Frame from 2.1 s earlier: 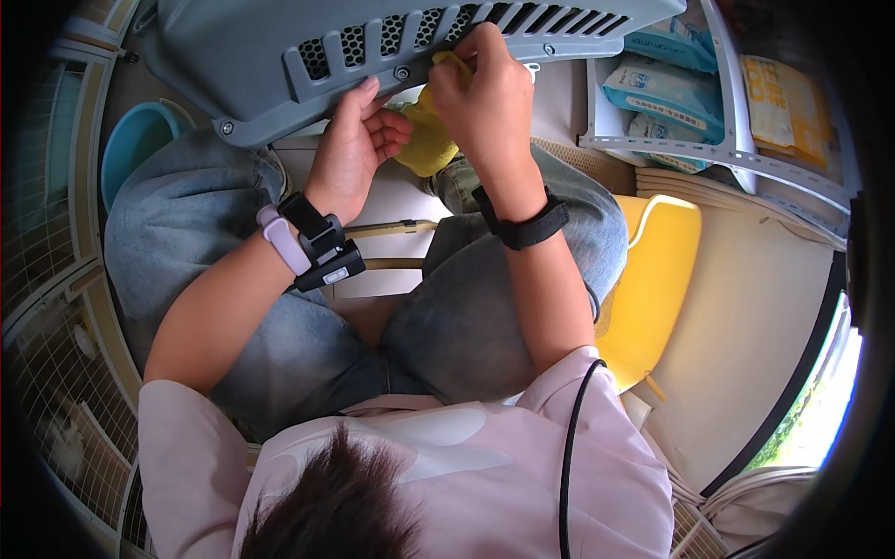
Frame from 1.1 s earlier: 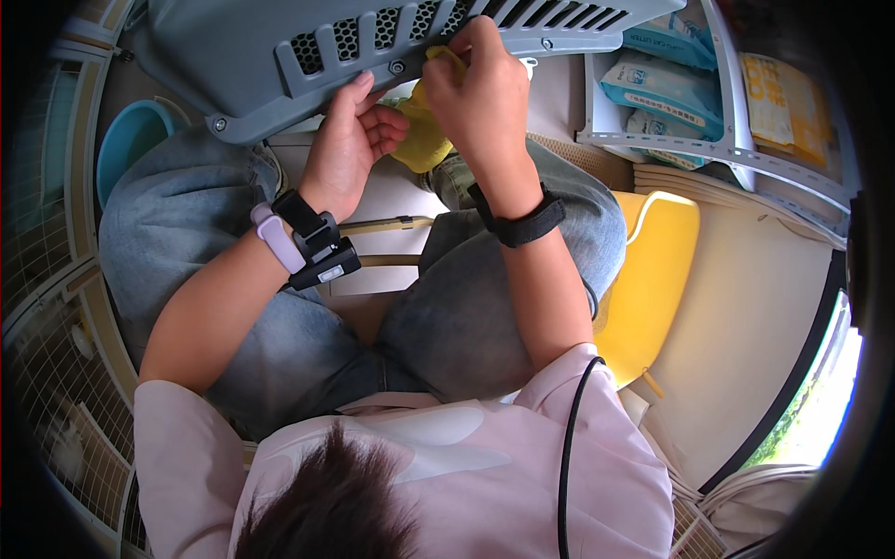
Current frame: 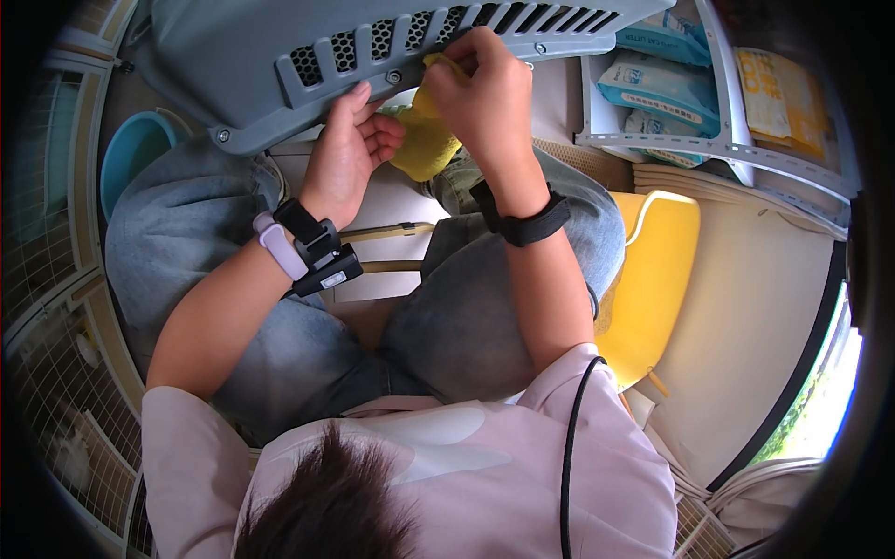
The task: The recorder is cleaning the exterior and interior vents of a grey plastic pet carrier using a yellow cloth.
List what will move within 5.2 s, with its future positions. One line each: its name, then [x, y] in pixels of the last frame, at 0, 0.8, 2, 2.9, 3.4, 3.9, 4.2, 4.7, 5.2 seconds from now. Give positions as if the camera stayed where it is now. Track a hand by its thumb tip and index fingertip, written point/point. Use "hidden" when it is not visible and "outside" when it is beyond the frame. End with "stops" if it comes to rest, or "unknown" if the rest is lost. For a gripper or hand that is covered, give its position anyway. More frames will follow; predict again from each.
yellow cloth: [425, 138] [470, 121] [476, 118] [438, 130] [437, 130] [418, 144] [412, 148] stops
right hand: [440, 65]/[453, 59] [526, 44]/[537, 45] [531, 43]/[541, 40] [475, 53]/[488, 51] [466, 55]/[481, 55] [428, 68]/[446, 66] [413, 70]/[428, 65] stops

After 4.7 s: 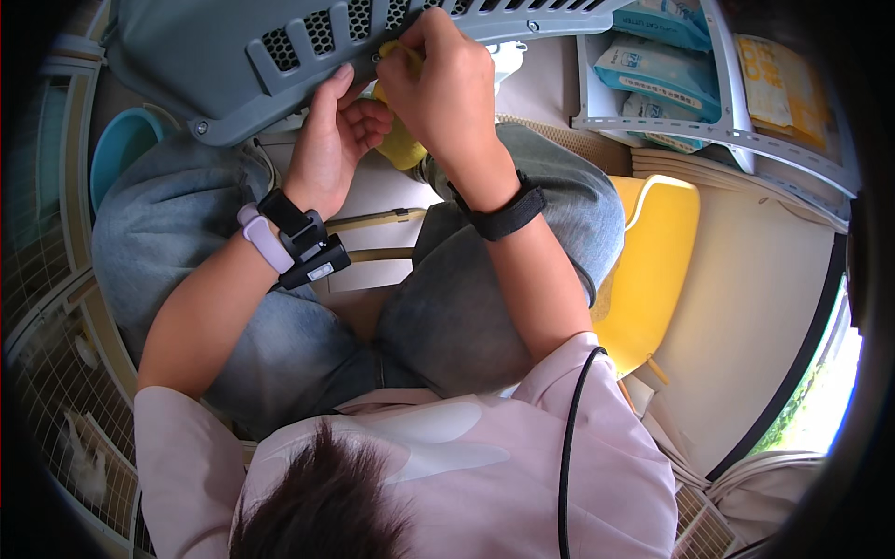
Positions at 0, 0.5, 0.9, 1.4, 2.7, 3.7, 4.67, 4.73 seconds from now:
yellow cloth: [399, 134] [396, 134] [399, 134] [398, 129] [468, 99] [390, 140] [414, 120] [414, 121]
right hand: [401, 55]/[420, 49] [400, 55]/[418, 49] [398, 56]/[419, 49] [394, 62]/[409, 53] [520, 23]/[529, 24] [392, 61]/[408, 54] [431, 41]/[447, 39] [431, 41]/[447, 40]

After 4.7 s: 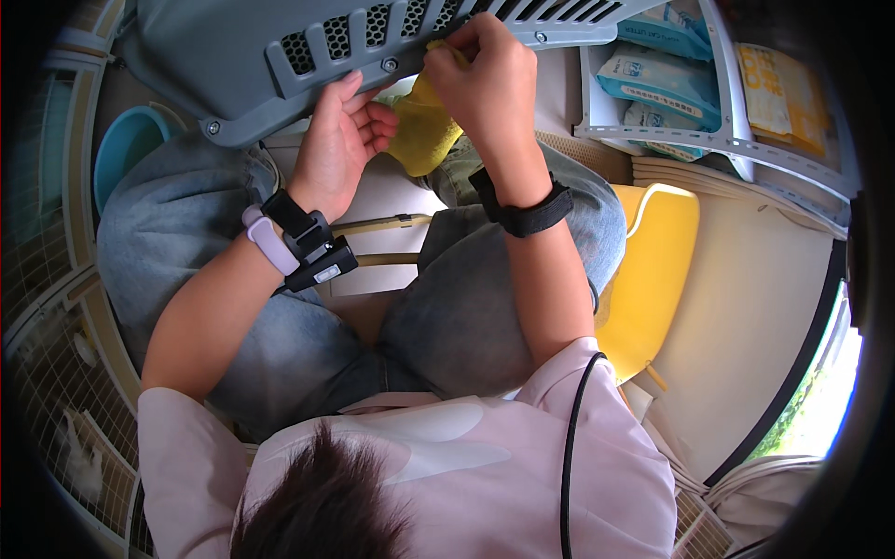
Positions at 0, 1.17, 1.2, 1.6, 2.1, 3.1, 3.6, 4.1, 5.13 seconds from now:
yellow cloth: [424, 129] [432, 124] [434, 122] [452, 115] [466, 108] [454, 112] [431, 122] [423, 126] [420, 127]
right hand: [442, 50]/[458, 49] [460, 46]/[475, 46] [464, 45]/[479, 45] [508, 35]/[519, 34] [536, 35]/[545, 36] [505, 33]/[516, 37] [469, 42]/[482, 45] [446, 48]/[462, 44] [447, 47]/[461, 47]

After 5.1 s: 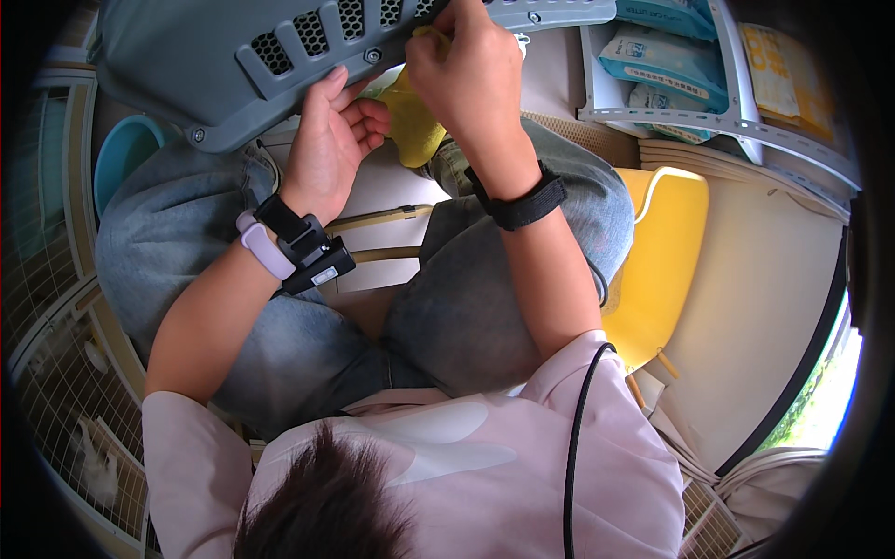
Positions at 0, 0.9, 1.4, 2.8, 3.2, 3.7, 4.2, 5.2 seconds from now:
yellow cloth: [411, 117] [404, 129] [396, 135] [472, 94] [461, 97] [418, 113] [395, 137] [428, 110]
right hand: [434, 33]/[449, 31] [405, 48]/[424, 44] [391, 57]/[407, 50] [528, 19]/[537, 20] [510, 17]/[522, 22] [434, 39]/[449, 37] [397, 57]/[411, 49] [459, 28]/[473, 28]

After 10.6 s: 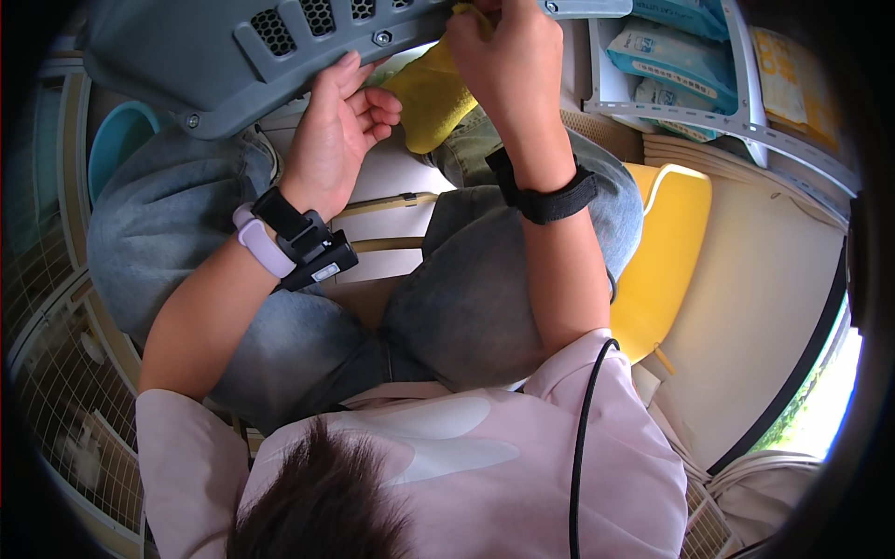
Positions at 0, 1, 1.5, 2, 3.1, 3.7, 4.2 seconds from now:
yellow cloth: [432, 95] [437, 96] [489, 86] [495, 83] [416, 23] [419, 132] [500, 83]
grey plastic pet carrier: [327, 25] outside outside outside outside outside outside
left hand: [348, 56]/[393, 67] [348, 58]/[379, 77] [325, 58]/[373, 66] [317, 57]/[367, 62] [315, 60]/[362, 70] [320, 57]/[364, 72] [331, 54]/[380, 60]
right hand: [476, 9]/[492, 12] [476, 23]/[491, 22] [535, 13]/[549, 14] [538, 12]/[547, 13] [428, 26]/[438, 35] [410, 36]/[421, 37] [541, 13]/[545, 16]

